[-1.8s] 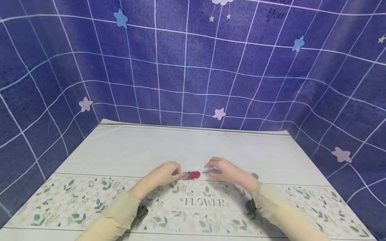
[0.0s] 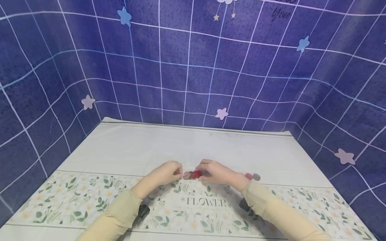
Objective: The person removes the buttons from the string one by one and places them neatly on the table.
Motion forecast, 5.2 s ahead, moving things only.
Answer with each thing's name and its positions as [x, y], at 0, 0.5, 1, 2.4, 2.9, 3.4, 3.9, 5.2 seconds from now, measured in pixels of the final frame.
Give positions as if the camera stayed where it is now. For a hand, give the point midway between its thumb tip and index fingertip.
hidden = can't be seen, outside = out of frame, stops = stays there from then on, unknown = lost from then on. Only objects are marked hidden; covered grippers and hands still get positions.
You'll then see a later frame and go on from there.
red button: [198, 173] [199, 173] [199, 174] [204, 174] [207, 174] [208, 175] [210, 174] [217, 175]
thin white string: [183, 176] [183, 176] [183, 176] [199, 174] [201, 174] stops
right hand: [193, 175] [192, 175] [192, 177] [198, 177] [201, 176] [202, 177] [203, 177] [211, 177]

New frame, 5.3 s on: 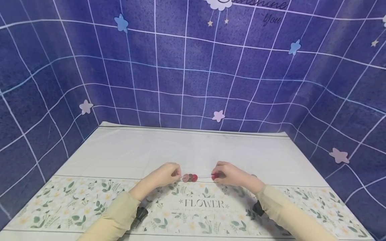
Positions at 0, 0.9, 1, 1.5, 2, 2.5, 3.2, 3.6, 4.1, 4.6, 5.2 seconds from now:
red button: [215, 176] [217, 176] [217, 176] [219, 176] [222, 176] [223, 175] [225, 175] [228, 175] [230, 175] [232, 174] [235, 173]
right hand: [209, 178] [211, 178] [211, 178] [213, 178] [215, 178] [217, 177] [219, 177] [222, 176] [225, 176] [226, 175] [230, 173]

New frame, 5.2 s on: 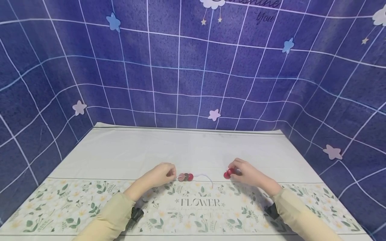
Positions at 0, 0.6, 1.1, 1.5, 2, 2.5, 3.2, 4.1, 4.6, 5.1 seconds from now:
red button: [230, 171] [233, 172] [234, 172] [236, 171] [239, 172] [242, 172] [246, 172] [251, 172] [255, 173] [256, 173]
right hand: [226, 172] [228, 172] [230, 172] [231, 173] [234, 173] [236, 173] [240, 173] [246, 173] [249, 173] [250, 175]

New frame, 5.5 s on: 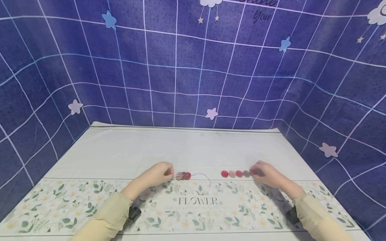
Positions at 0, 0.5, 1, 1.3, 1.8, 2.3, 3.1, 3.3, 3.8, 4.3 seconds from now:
right hand: [247, 174] [248, 174] [248, 174] [247, 174] [247, 172] [243, 167] [233, 167] [232, 167] [226, 167] [219, 167]

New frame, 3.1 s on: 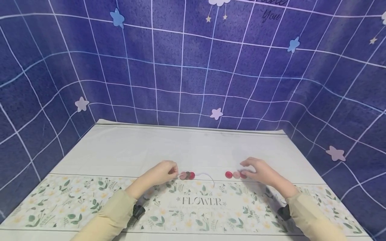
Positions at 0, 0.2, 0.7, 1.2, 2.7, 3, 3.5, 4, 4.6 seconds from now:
right hand: [238, 168] [236, 168] [230, 168] [224, 168] [211, 168] [208, 168] [203, 169] [198, 171] [192, 172]

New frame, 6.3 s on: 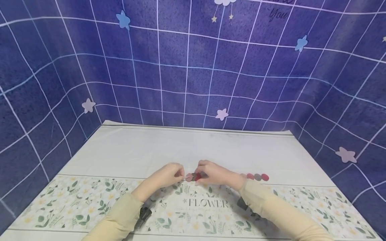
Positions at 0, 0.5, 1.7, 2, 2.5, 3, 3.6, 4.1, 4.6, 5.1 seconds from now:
red button: [198, 176] [199, 176] [200, 175] [201, 175] [203, 176] [205, 176] [208, 175] [210, 176] [212, 176] [214, 176]
thin white string: [185, 179] [185, 178] [185, 178] [185, 178] [198, 176] [199, 176] [200, 176] stops
right hand: [191, 180] [191, 178] [194, 178] [195, 178] [197, 179] [199, 178] [202, 178] [204, 179] [206, 178] [207, 179]

